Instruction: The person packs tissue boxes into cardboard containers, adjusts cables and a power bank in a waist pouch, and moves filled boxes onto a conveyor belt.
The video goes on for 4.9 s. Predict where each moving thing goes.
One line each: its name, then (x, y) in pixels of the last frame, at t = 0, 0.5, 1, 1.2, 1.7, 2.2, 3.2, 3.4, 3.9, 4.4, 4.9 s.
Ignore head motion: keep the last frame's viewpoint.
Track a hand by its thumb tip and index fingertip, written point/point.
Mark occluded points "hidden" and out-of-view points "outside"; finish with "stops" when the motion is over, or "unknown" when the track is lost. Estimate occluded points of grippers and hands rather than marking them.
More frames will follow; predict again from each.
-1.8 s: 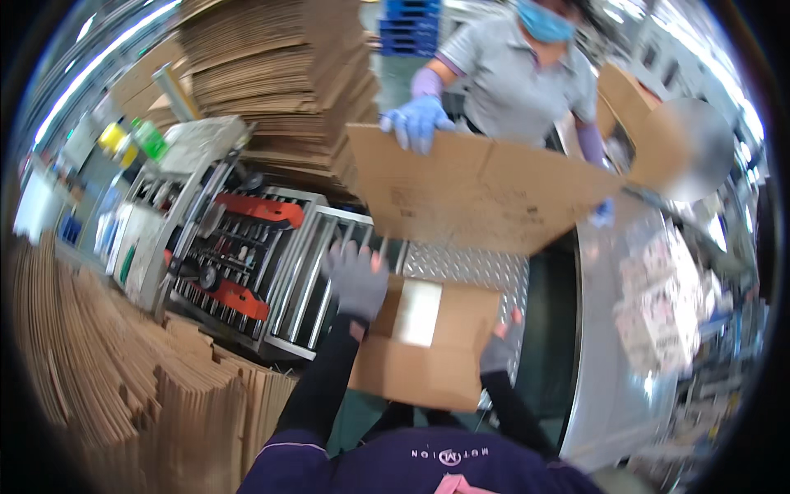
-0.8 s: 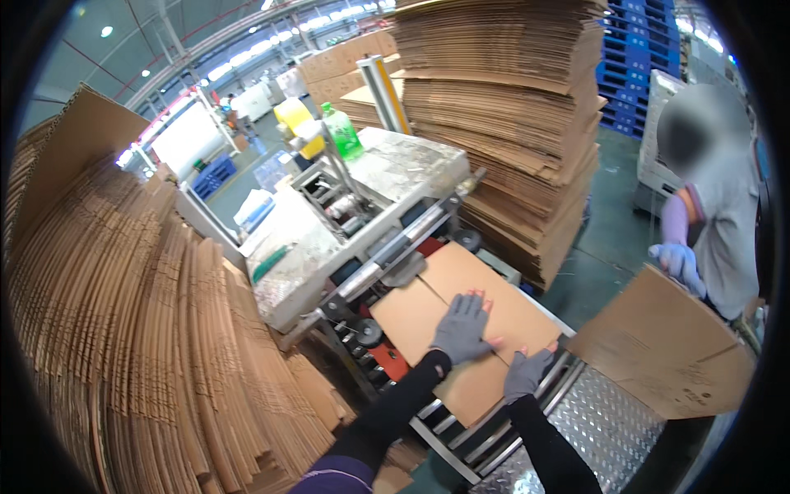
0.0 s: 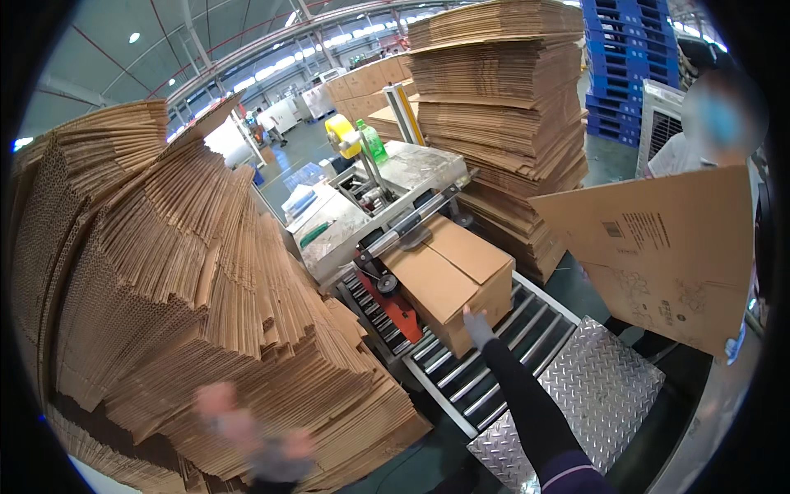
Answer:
brown cardboard box: (451, 278) (449, 282) (433, 323) (433, 323) (433, 323) (433, 323) hidden hidden hidden hidden hidden
brown cardboard box: hidden hidden (63, 112) (54, 126) (59, 111) (39, 121) (577, 457) (571, 455) (605, 463) outside (524, 404)
right hand: (461, 305)/(481, 311) (437, 311)/(460, 301) (536, 467)/(537, 465) (551, 478)/(547, 478) (563, 472)/(559, 472) outside unknown

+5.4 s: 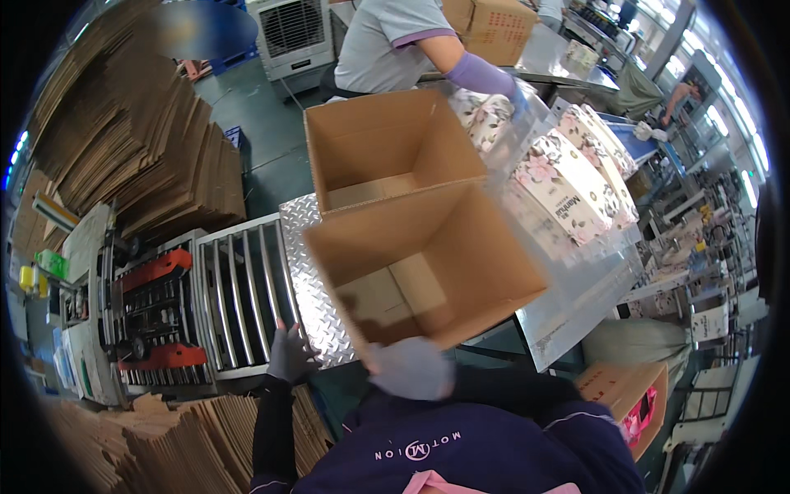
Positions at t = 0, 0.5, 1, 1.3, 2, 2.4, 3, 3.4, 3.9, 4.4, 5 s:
brown cardboard box: (420, 272) (373, 316) (376, 289) (394, 271) (409, 286) stops
floral tissue pack: (558, 198) (558, 198) (558, 198) (558, 198) (529, 237) (545, 228) (431, 309) (419, 336) hidden hidden hidden
floral tissue pack: (585, 179) (585, 179) (582, 165) (566, 168) (587, 245) (580, 250) (477, 166) (412, 302) (467, 286) stops
floral tissue pack: (595, 154) (595, 154) (595, 154) (595, 154) (595, 154) (595, 154) (595, 154) (595, 154) (576, 134) (580, 152) (616, 155)
floral tissue pack: (611, 140) (611, 140) (611, 140) (611, 140) (611, 140) (611, 140) (611, 140) (611, 140) (611, 140) (580, 119) (570, 169)
left hand: (282, 319)/(305, 316) (285, 326)/(285, 313) (330, 291)/(314, 292) (400, 225)/(375, 189) (524, 231)/(494, 224) (549, 225)/(544, 224) (410, 328)/(407, 296) (385, 355)/(378, 341) (495, 265)/(494, 246) (518, 205)/(524, 167) (554, 206)/(569, 175)
right hand: (379, 382)/(384, 361) (450, 288)/(471, 252) (565, 179)/(571, 173) (565, 183)/(575, 175) (587, 260)/(602, 235) (580, 272)/(591, 249) (523, 264)/(518, 209) (417, 312)/(409, 294) (560, 146)/(568, 132) (559, 134)/(566, 125) (579, 219)/(579, 207)

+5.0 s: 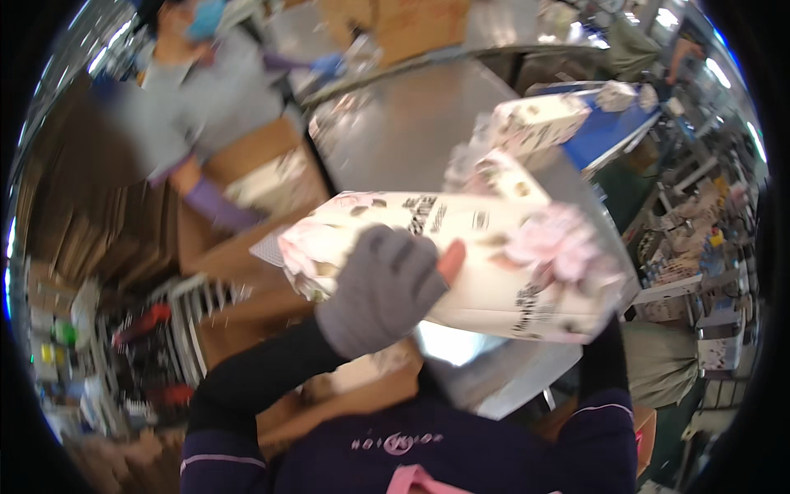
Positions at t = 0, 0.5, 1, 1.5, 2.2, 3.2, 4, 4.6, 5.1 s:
floral tissue pack: (451, 266) (356, 379) (349, 380) (337, 361) (329, 348) (347, 364) (351, 383) stops
floral tissue pack: (506, 182) (264, 359) (309, 344) (330, 344) (330, 344) (330, 344) (324, 340) (334, 337) (334, 337)
floral tissue pack: hidden hidden hidden (713, 255) (713, 255) (713, 255) (713, 255) (538, 120) (466, 213)
small clear plastic packet: hidden hidden hidden hidden outside (590, 487) hidden hidden hidden
left hand: (416, 295)/(431, 249) (328, 398)/(328, 372) (325, 408)/(328, 363) (296, 376)/(313, 349) (294, 362)/(305, 330) (309, 396)/(314, 347) (303, 357)/(300, 353) (311, 373)/(315, 367) (418, 251)/(430, 198)
right hand: (532, 245)/(535, 224) (337, 341)/(315, 310) (370, 329)/(365, 302) outside (579, 493)/(577, 491) (594, 480)/(587, 481) (370, 331)/(355, 304) (522, 150)/(515, 133) (480, 274)/(483, 218)

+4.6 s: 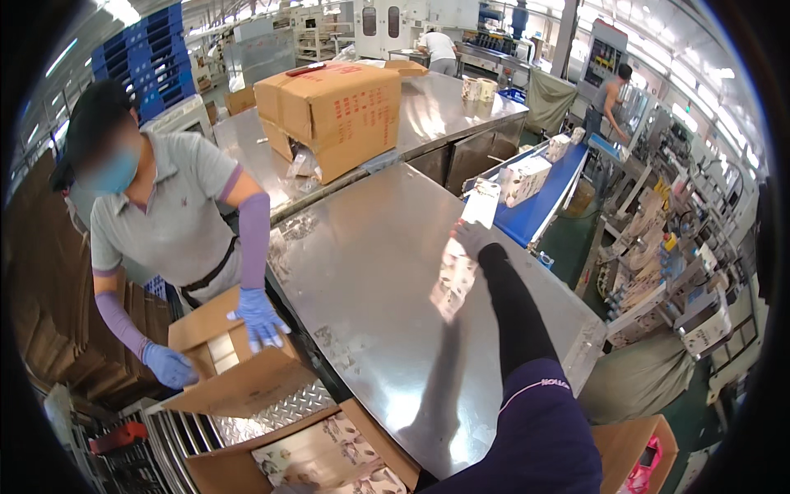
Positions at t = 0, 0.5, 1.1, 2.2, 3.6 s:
brown cardboard box: (309, 459) (309, 459) (309, 459) (309, 459) (212, 481)
floral tissue pack: (473, 222) (428, 332) (456, 350) (281, 485) (229, 483)
floral tissue pack: (525, 179) (525, 179) (436, 233) (437, 331) (207, 456)
left hand: (309, 488)/(311, 482) (386, 364)/(388, 315) (390, 387)/(385, 346) (286, 485)/(281, 461) (212, 476)/(211, 488)
right hand: (461, 246)/(452, 232) (448, 370)/(440, 321) (411, 246)/(413, 216) (462, 412)/(456, 368) outside

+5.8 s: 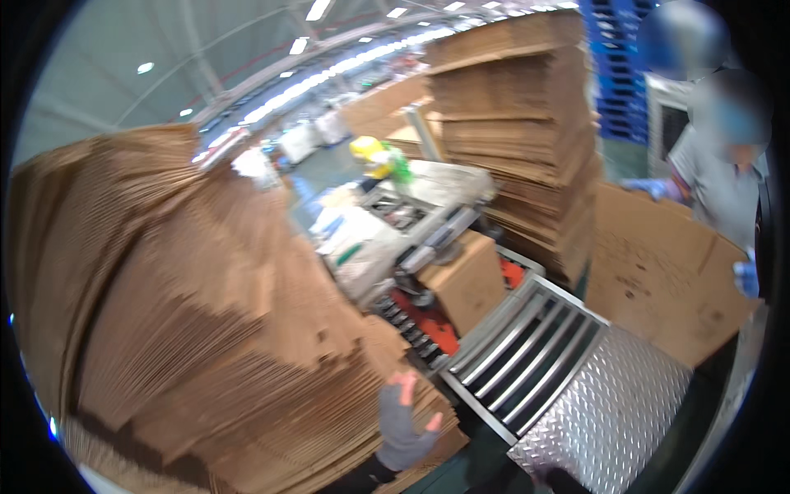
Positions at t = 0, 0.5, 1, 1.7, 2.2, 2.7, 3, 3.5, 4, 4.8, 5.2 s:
brown cardboard box: hidden hidden hidden (650, 472) (657, 442) (642, 492) (644, 484) (621, 458) (646, 440) (618, 458) (652, 454)
right hand: (537, 440)/(543, 433) outside unknown

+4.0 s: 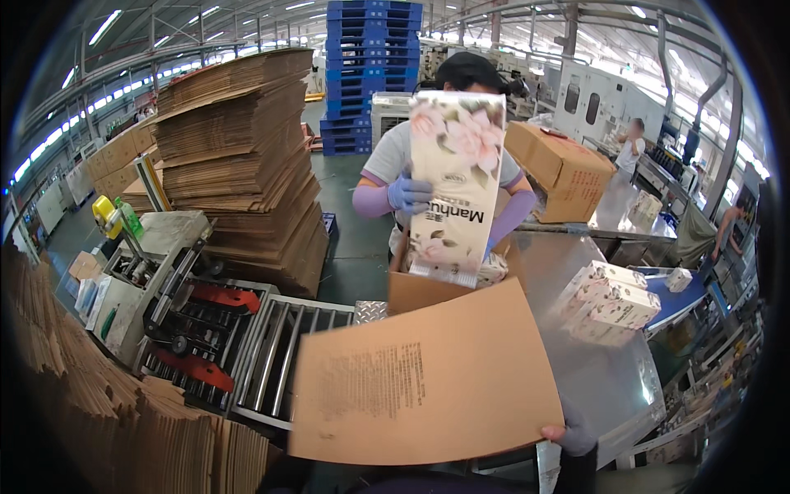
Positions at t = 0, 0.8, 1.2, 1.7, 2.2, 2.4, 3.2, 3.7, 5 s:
brown cardboard box: (420, 377) (420, 402) (453, 383) (424, 392) (432, 399) (439, 388) (450, 390) (452, 385) (459, 385)
floral tissue pack: (678, 279) (678, 279) (678, 279) (678, 279) (678, 279) (604, 290) (588, 338) (585, 320) (463, 380)
left hand: (330, 400)/(327, 394) (329, 388)/(331, 375) (369, 390)/(360, 394) (343, 387)/(333, 389) (354, 386)/(340, 388) (361, 383)/(345, 383) (379, 376)/(373, 376) (382, 375)/(374, 377) (389, 375)/(382, 380)
right hand: (536, 431)/(529, 403) (484, 405)/(515, 383) (509, 388)/(511, 388) (560, 390)/(576, 381) (605, 319)/(616, 301) (593, 277)/(594, 273) (598, 341)/(587, 337) (595, 319)/(583, 313) (504, 405)/(495, 375)

